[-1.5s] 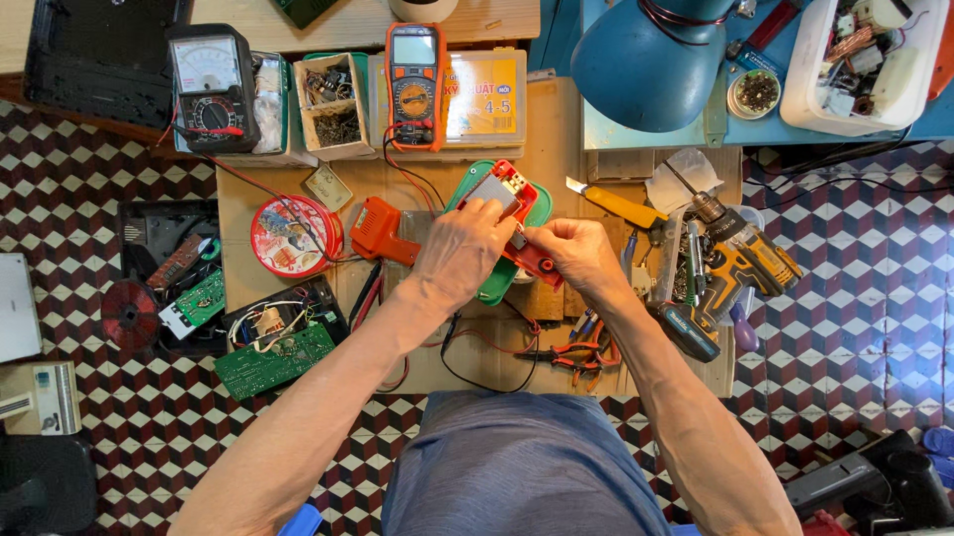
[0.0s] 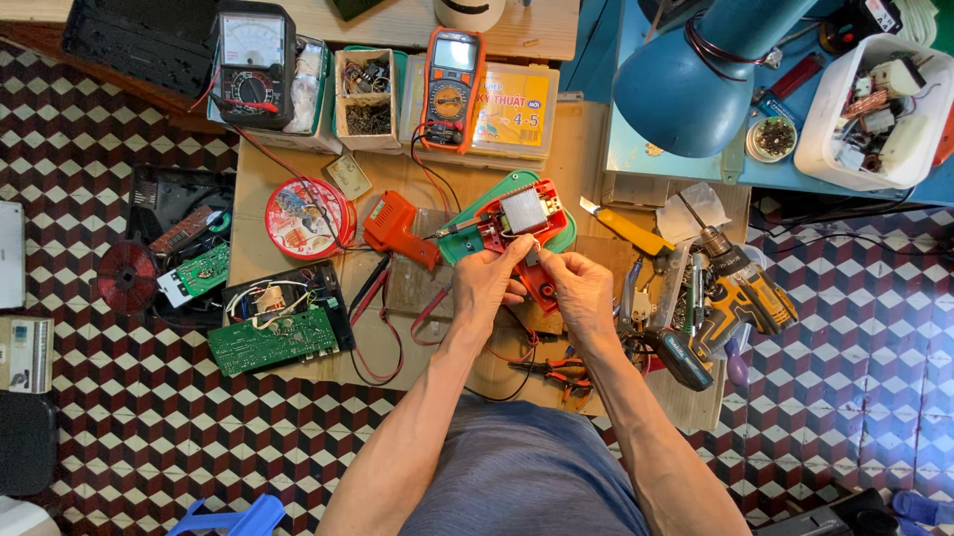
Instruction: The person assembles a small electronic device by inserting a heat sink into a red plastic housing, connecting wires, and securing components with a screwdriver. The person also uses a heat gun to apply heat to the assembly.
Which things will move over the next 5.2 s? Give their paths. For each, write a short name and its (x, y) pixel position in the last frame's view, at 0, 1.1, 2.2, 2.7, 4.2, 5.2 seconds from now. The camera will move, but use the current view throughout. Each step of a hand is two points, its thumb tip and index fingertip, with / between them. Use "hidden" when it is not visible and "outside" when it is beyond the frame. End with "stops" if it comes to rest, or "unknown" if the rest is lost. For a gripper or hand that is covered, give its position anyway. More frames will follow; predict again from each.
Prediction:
left hand: (525, 238)/(524, 262) (531, 237)/(523, 268) (531, 236)/(527, 263) (532, 241)/(529, 266) (536, 251)/(530, 265) (490, 253)/(463, 197)
right hand: (544, 249)/(541, 268) (543, 241)/(545, 259) (577, 256)/(562, 276) (552, 290)/(549, 299) (565, 289)/(562, 292) (557, 281)/(553, 284)

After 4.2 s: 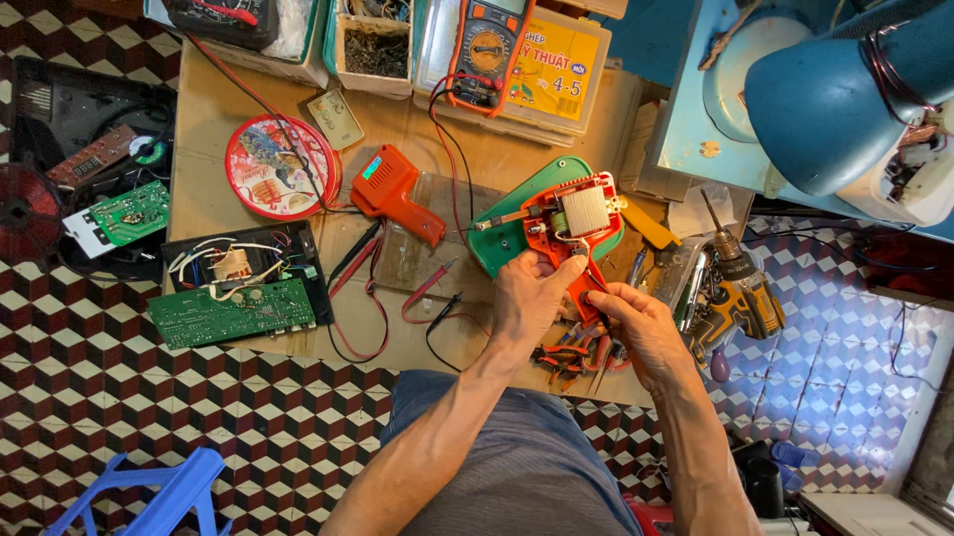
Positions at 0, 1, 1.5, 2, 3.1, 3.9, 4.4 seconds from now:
open red soldering gun housing with transformer: (578, 232) (560, 226) (564, 228) (565, 226) (565, 226) (587, 263) (587, 264)
green plastic lid: (540, 223) (540, 223) (540, 223) (540, 223) (543, 238) (567, 270) (568, 274)
left hand: (581, 257)/(564, 267) (540, 260)/(525, 197) (545, 243)/(536, 187) (543, 243)/(531, 183) (545, 242)/(542, 181) (567, 281)/(574, 222) (566, 282)/(568, 221)
right hand: (598, 296)/(590, 297) (591, 287)/(581, 287) (592, 286)/(580, 284) (598, 281)/(598, 267) (562, 250)/(592, 236) (584, 287)/(607, 274) (580, 288)/(603, 277)

